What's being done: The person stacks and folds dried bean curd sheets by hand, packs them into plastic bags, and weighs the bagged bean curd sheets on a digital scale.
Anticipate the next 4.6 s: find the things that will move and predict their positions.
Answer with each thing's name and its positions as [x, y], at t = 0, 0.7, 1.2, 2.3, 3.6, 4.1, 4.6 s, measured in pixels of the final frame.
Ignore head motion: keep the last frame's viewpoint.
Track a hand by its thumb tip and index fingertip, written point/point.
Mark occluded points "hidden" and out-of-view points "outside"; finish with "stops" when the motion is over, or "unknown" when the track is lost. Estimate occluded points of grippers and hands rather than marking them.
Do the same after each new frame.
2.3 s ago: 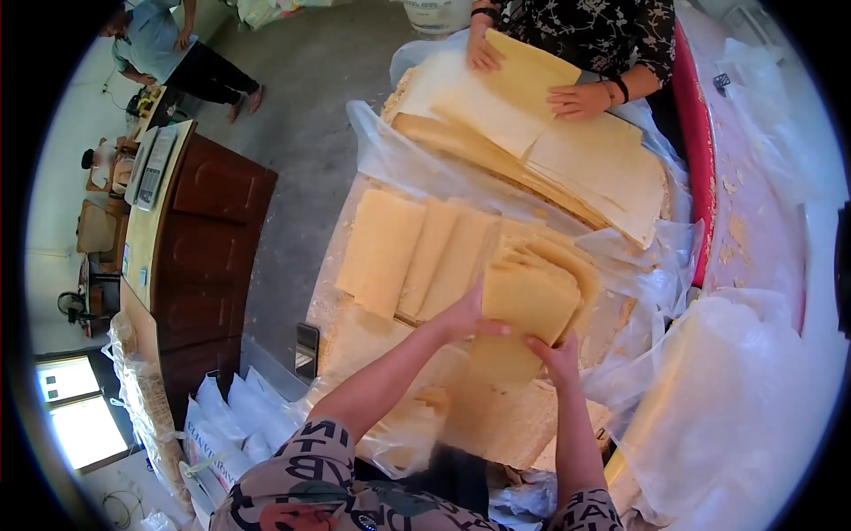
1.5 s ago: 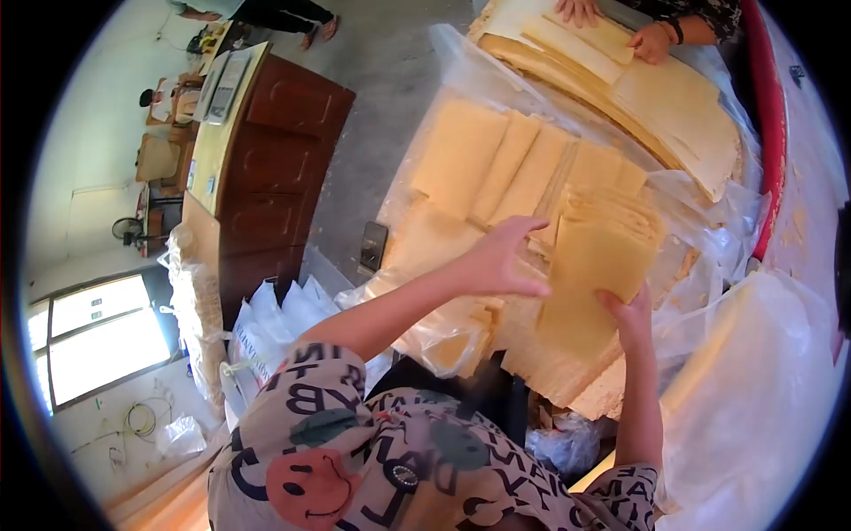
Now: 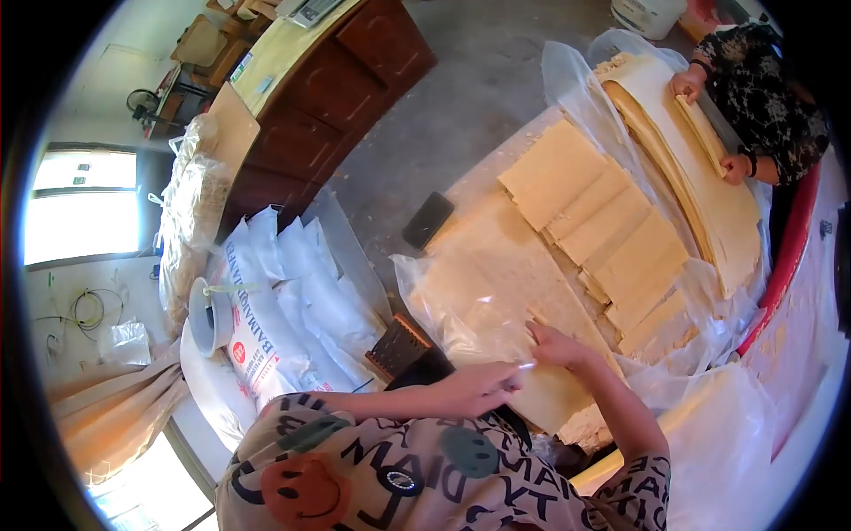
clear plastic bag of bean curd sheets: [463, 312] [465, 317] [506, 310] [505, 305] [475, 290] [478, 297] [482, 288]
stack of folded bean curd sheets: [539, 378] [464, 323] hidden hidden hidden hidden hidden
stack of folded bean curd sheets: [641, 265] [641, 265] [641, 265] [644, 258] [554, 179] [574, 197] [617, 214]
left hand: [508, 396]/[522, 365] [509, 425]/[534, 380] [477, 402]/[497, 395] [483, 389]/[490, 395] [452, 366]/[467, 376] [458, 369]/[466, 382] [467, 365]/[479, 378]
right hand: [521, 355]/[514, 330] [463, 296]/[458, 281] [633, 302]/[639, 301] [652, 265]/[660, 265] [564, 179]/[578, 186] [586, 197]/[591, 199] [626, 208]/[635, 200]

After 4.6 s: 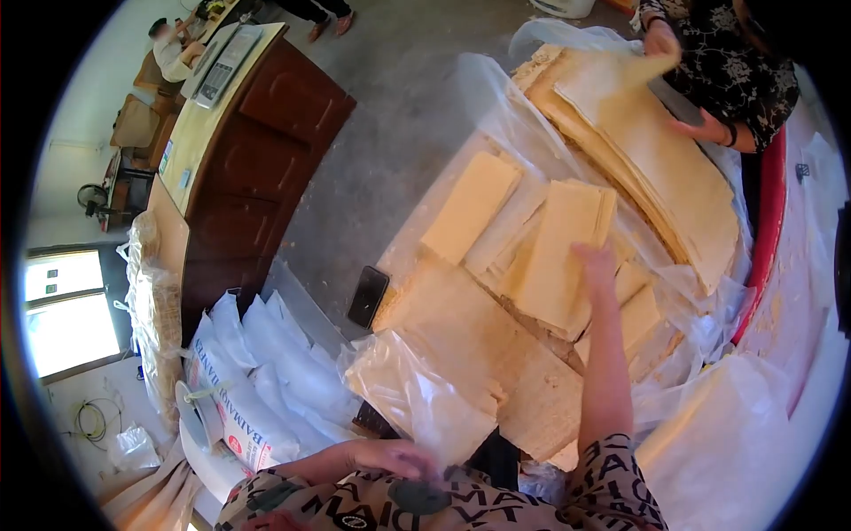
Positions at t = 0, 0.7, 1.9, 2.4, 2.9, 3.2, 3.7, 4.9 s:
clear plastic bag of bean curd sheets: [416, 396] [420, 406] [405, 435] [396, 429] [406, 417] [420, 417] [471, 430] [200, 372]
stack of folded bean curd sheets: [565, 255] [540, 413] [481, 462] [417, 424] hidden hidden hidden hidden
left hand: [416, 476]/[437, 475] [447, 486]/[450, 428] [472, 514]/[479, 461] [456, 512]/[457, 457] [457, 507]/[464, 459] [432, 527]/[445, 479] [374, 469]/[377, 421] [170, 331]/[181, 335]
right hand: [576, 245]/[585, 229] [555, 428]/[553, 380] [471, 450]/[461, 427] [437, 446]/[435, 420] [488, 428]/[504, 404] [522, 394]/[499, 386] [564, 411]/[560, 412] [272, 352]/[267, 366]

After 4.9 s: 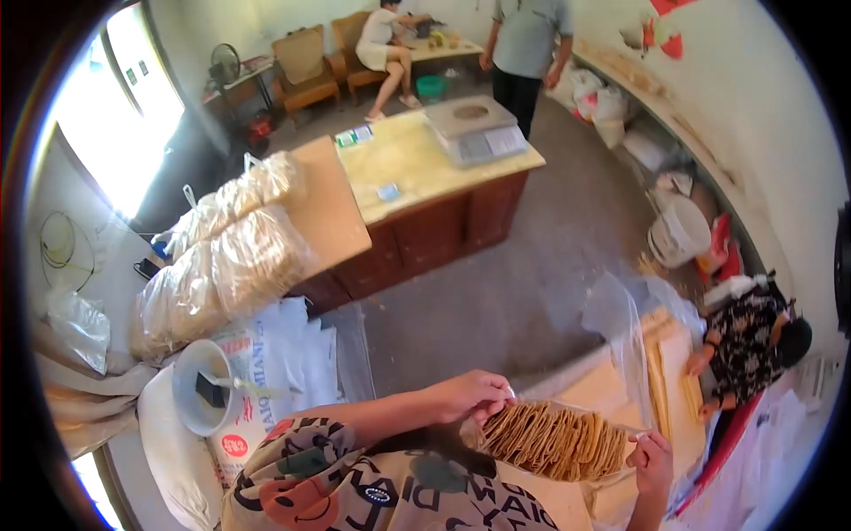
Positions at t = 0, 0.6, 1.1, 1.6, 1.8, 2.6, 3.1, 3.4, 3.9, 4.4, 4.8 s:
clear plastic bag of bean curd sheets: [555, 442] [462, 185] [469, 64] [473, 87] [474, 89] [477, 104] stops
left hand: [505, 396]/[512, 404] [384, 136]/[392, 134] [428, 42]/[432, 42] [470, 105]/[472, 106] [465, 111]/[465, 111] [425, 119]/[418, 129] [505, 205]/[505, 211] [515, 267]/[514, 272] [562, 384]/[560, 381] [570, 390]/[568, 372] [584, 389]/[583, 386]
right hand: [645, 438]/[636, 444] [565, 155]/[551, 153] [514, 43]/[506, 45] [520, 104]/[516, 105] [526, 103]/[524, 105] [542, 126]/[541, 129] [570, 344]/[566, 347] [537, 342]/[532, 344] [542, 442]/[539, 442] [574, 437]/[574, 439] [602, 435]/[612, 445]

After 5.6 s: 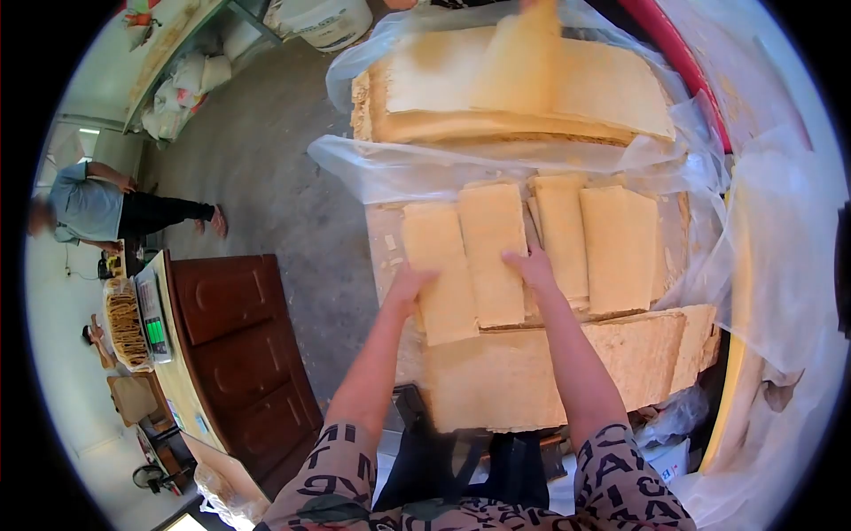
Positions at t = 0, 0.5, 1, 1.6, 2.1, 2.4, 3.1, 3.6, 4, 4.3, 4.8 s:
stack of folded bean curd sheets: [440, 272] [437, 272] [433, 271] [448, 271] [580, 237] [588, 239] [605, 238] [570, 248] [610, 249] [581, 252] [546, 274]
left hand: [440, 273]/[434, 255] [434, 273]/[431, 254] [436, 276]/[434, 258] [447, 276]/[443, 261] [570, 231]/[556, 215] [571, 232]/[553, 216] [586, 230]/[564, 214] [549, 243]/[530, 228] [546, 246]/[530, 233] [533, 237]/[529, 227] [519, 269]/[507, 241]
right hand: [507, 252]/[514, 248] [498, 246]/[502, 245] [530, 253]/[527, 232] [467, 280]/[478, 247] [609, 260]/[636, 243] [644, 259]/[644, 249] [632, 253]/[631, 244] [617, 257]/[614, 242] [642, 261]/[634, 239] [580, 258]/[596, 231] [560, 269]/[580, 240]

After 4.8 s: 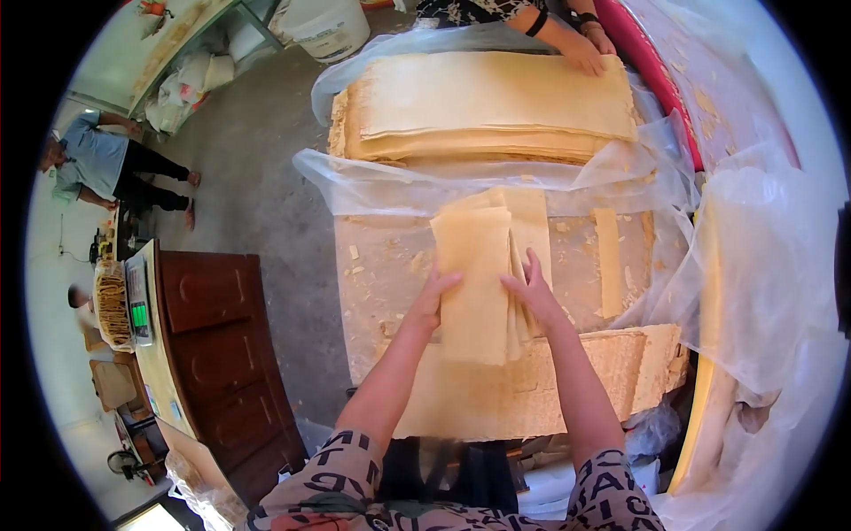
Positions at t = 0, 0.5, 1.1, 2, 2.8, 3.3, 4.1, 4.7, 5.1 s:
stack of folded bean curd sheets: [479, 281] [451, 324] [388, 283] [173, 381] [80, 312] [92, 304] [91, 308] [88, 311] [84, 307]
left hand: [461, 278]/[456, 253] [431, 340]/[413, 281] [379, 321]/[364, 273] [158, 381]/[166, 369] [75, 321]/[79, 313] [85, 313]/[89, 313] [88, 327]/[91, 327] stops
right hand: [502, 280]/[530, 254] [461, 313]/[461, 291] [409, 325]/[409, 283] [166, 365]/[171, 342] [73, 303]/[78, 296] [88, 297]/[95, 292] [86, 283]/[92, 280] [85, 303]/[88, 291] [79, 300]/[84, 300]

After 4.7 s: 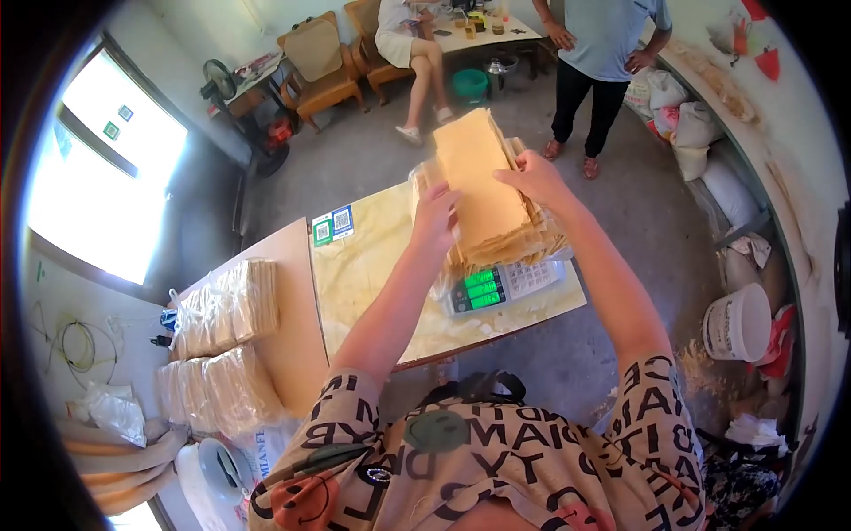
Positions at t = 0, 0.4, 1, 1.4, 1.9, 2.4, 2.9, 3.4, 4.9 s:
stack of folded bean curd sheets: [481, 179] [490, 172] [486, 153] [483, 165] [388, 227] [385, 258] [404, 240] [426, 199] [554, 517]
left hand: [458, 189]/[456, 181] [444, 181]/[451, 178] [467, 157]/[467, 143] [463, 171]/[461, 156] [373, 238]/[385, 227] [369, 266]/[381, 251] [392, 243]/[405, 228] [417, 231]/[434, 220] [549, 513]/[557, 492]
right hand: [500, 178]/[516, 171] [509, 174]/[501, 166] [512, 145]/[515, 130] [508, 160]/[508, 138] [511, 173]/[515, 158] [467, 225]/[479, 193] [504, 197]/[509, 175] [414, 251]/[401, 225] [542, 528]/[546, 524]

